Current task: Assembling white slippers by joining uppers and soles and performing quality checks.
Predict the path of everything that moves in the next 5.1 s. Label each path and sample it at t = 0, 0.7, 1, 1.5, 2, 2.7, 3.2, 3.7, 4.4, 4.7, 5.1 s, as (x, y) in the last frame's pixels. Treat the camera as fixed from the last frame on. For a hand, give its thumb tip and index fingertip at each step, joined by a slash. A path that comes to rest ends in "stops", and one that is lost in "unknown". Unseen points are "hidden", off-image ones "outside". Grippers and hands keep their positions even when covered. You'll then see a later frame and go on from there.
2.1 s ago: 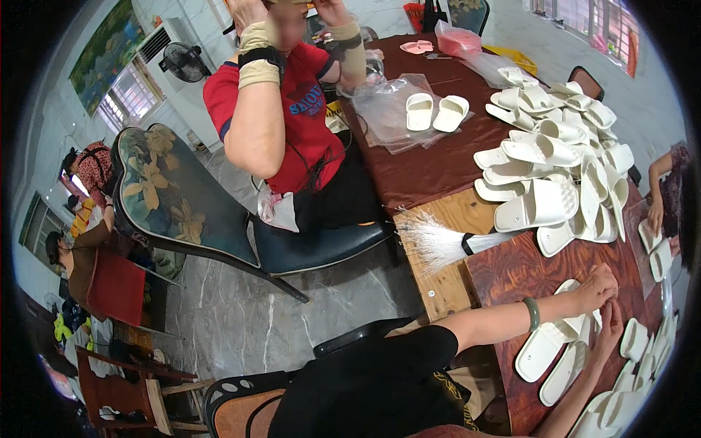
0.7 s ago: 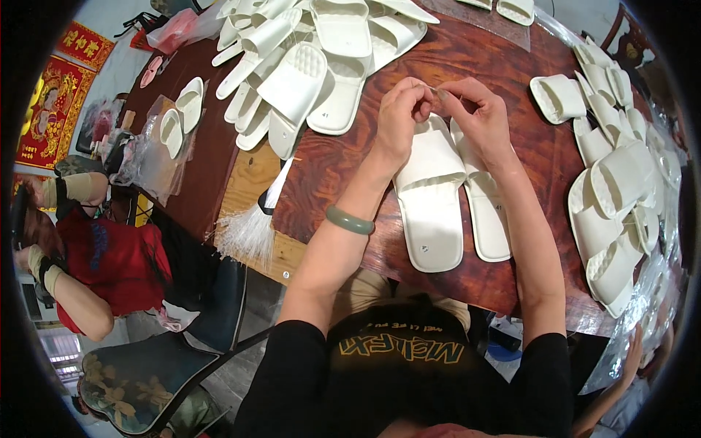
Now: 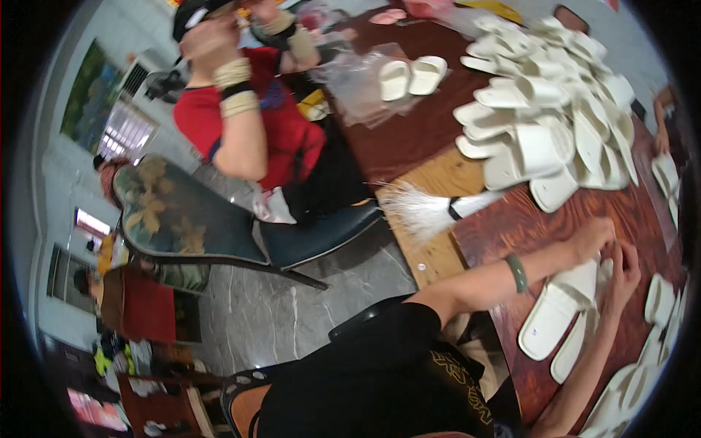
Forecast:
thin plastic tie: (616, 241) (609, 225) (590, 222) (604, 230) (609, 226) (612, 229) (618, 235) (615, 234) (616, 233) (616, 234) hidden
left hand: (605, 234)/(602, 239) (602, 223)/(600, 232) (587, 224)/(590, 224) (603, 226)/(597, 237) (604, 223)/(601, 234) (606, 223)/(605, 223) (612, 230)/(610, 232) (610, 227)/(607, 230) (611, 230)/(608, 231) (610, 230)/(608, 232) (588, 181)/(595, 179)
right hand: (613, 241)/(610, 238) (605, 233)/(605, 228) (599, 231)/(598, 229) (606, 236)/(604, 233) (609, 234)/(608, 230) (615, 235)/(611, 235) (618, 239)/(615, 238) (617, 239)/(615, 238) (619, 238)/(616, 238) (619, 238)/(617, 241) (632, 235)/(632, 227)

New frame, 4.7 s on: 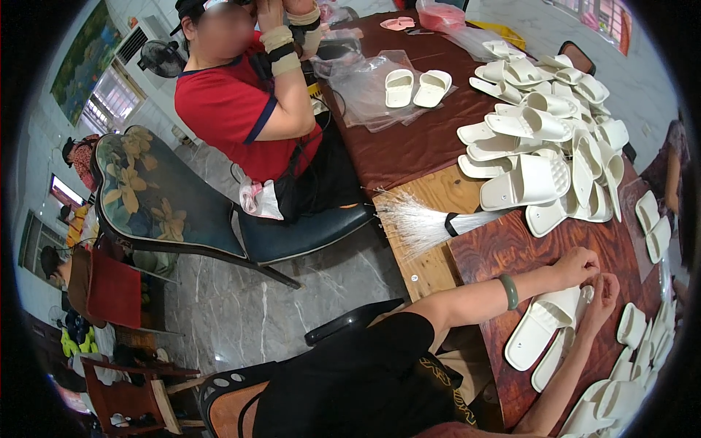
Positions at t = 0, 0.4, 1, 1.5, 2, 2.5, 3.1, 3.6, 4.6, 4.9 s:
white slipper: (541, 326) (541, 326) (541, 326) (551, 277) (536, 124) hidden hidden hidden hidden hidden
white slipper: (558, 350) (558, 350) (558, 350) (554, 326) (571, 154) (570, 148) stops
white slipper: hidden hidden hidden hidden hidden hidden hidden outside (543, 318) (540, 324)
left hand: (595, 269)/(593, 270) (585, 223)/(590, 222) (522, 363)/(516, 344) (564, 305)/(550, 298) (572, 128)/(556, 120) (576, 119)/(574, 122) (578, 278)/(562, 281) (573, 291)/(563, 289) (560, 281)/(559, 262) (532, 325)/(545, 274)
right hand: (601, 276)/(599, 279) (613, 275)/(614, 268) (604, 289)/(602, 287) (606, 288)/(602, 287) (602, 289)/(599, 290) (604, 285)/(602, 285) (624, 388)/(633, 384) unknown

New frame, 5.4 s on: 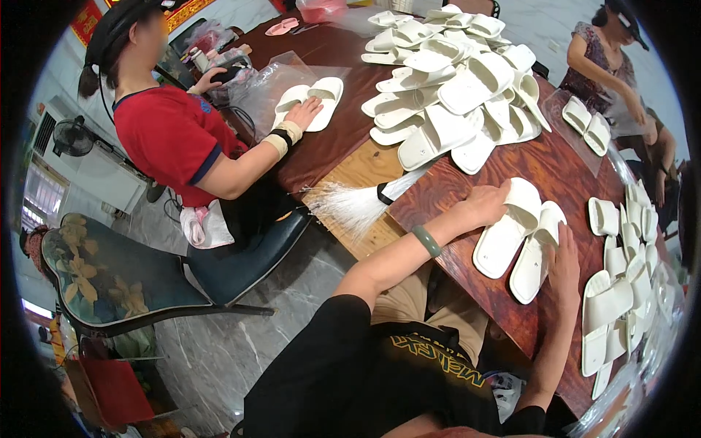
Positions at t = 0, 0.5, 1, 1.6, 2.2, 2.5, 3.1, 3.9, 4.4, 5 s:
white slipper: (507, 227) (511, 222) (511, 222) (511, 222) (503, 231) (509, 236) (511, 232) (509, 230) (476, 248) (476, 248)
thin plastic tie: hidden (528, 268) (511, 288) (522, 248) hidden hidden hidden hidden (551, 203) (558, 202)
left hand: (503, 206)/(507, 179) (543, 228)/(554, 242) (530, 242)/(544, 254) (529, 163)/(523, 165) (531, 184)/(523, 183) (535, 186)/(533, 188) (532, 189)/(532, 192) (529, 187)/(528, 191) (553, 198)/(548, 203) (555, 201)/(553, 206)
right hand: (558, 248)/(565, 225) (532, 289)/(529, 264) (515, 299)/(505, 296) (526, 258)/(529, 261) (523, 222)/(526, 223) (525, 228)/(527, 228) (516, 301)/(522, 287) (512, 294)/(516, 290) (538, 254)/(541, 247) (537, 249)/(538, 240)

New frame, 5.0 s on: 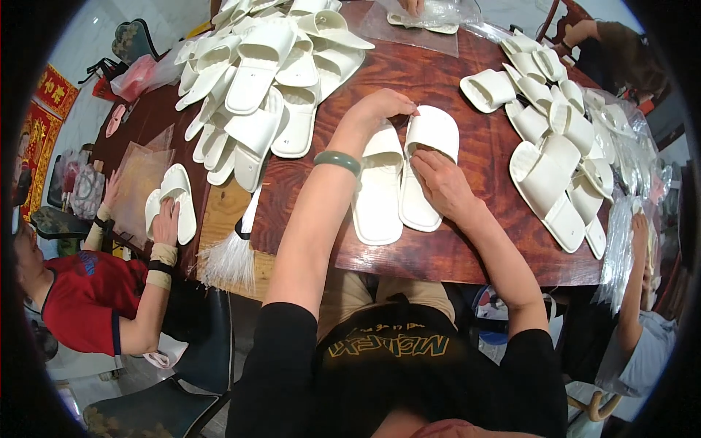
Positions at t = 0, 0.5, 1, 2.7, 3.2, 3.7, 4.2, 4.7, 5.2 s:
white slipper: (427, 164) (434, 195) (407, 207) stops
thin plastic tie: (416, 109) (426, 140) (396, 104) (371, 119) (379, 113) (381, 118) (392, 120) stops
left hand: (415, 110)/(418, 115) (421, 134)/(417, 134) (388, 102)/(392, 107) (360, 122)/(367, 132) (371, 112)/(379, 124) unknown
right hand: (422, 173)/(417, 164) (419, 204)/(418, 191) (409, 140)/(408, 121) (380, 123)/(380, 120) (388, 114)/(385, 112) (390, 120)/(390, 120) (397, 126)/(395, 125) (399, 113)/(396, 114) (394, 117)/(392, 118)

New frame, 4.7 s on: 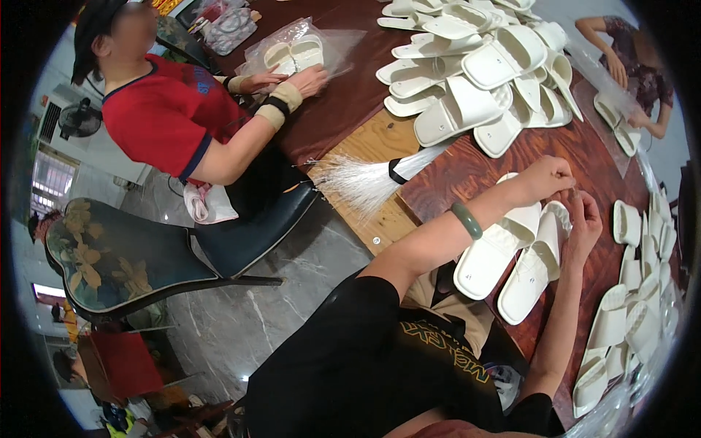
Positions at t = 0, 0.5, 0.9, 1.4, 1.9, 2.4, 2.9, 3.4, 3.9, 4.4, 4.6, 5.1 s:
white slipper: (495, 241) (495, 241) (495, 241) (495, 241) (495, 241) (501, 210) (405, 153) (427, 59) (458, 3) (458, 36) (458, 36) hidden
white slipper: (535, 263) (535, 263) (535, 263) (535, 263) (535, 263) (531, 252) (453, 186) (486, 74) (516, 22) (532, 29) (532, 29) hidden
left hand: (573, 181)/(568, 187) (570, 186)/(565, 186) (571, 187)/(564, 185) (570, 171)/(567, 174) (403, 323)/(402, 303) (535, 229)/(514, 226) (431, 158)/(414, 173) (467, 42)/(451, 51) (498, 19)/(484, 18) (478, 11)/(472, 15) (517, 47)/(520, 54) (589, 236)/(596, 225)
right hand: (578, 193)/(575, 190) (574, 192)/(572, 190) (572, 197)/(569, 196) (576, 196)/(573, 190) (572, 219)/(571, 215) (584, 220)/(580, 213) (572, 223)/(574, 218) (572, 227)/(571, 224) (565, 225)/(565, 226) (565, 222)/(565, 224) (569, 225)/(568, 226) (541, 316)/(530, 297)

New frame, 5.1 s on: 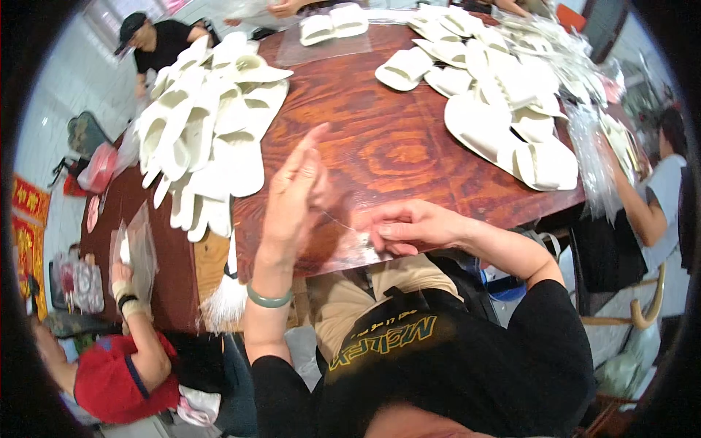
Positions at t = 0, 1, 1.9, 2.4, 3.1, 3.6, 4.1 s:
white slipper: hidden (533, 106) (429, 207) (332, 219) (276, 218) (276, 218) (298, 208)
white slipper: hidden hidden (430, 156) (372, 197) (351, 169) stops
thin plastic tie: (344, 224) (326, 222) (360, 225) (354, 235) (346, 251) (357, 216) (355, 214)
left hand: (316, 154)/(327, 132) (347, 160)/(355, 162) (377, 232)/(344, 197) (329, 213)/(304, 184) (314, 205)/(343, 188) (282, 141)/(281, 133) (293, 139)/(299, 141)
right hand: (382, 230)/(363, 232) (552, 125)/(549, 110) (456, 175)/(449, 168) (393, 192)/(375, 169) (353, 249)/(336, 229) (378, 222)/(375, 235) (369, 199)/(363, 210)

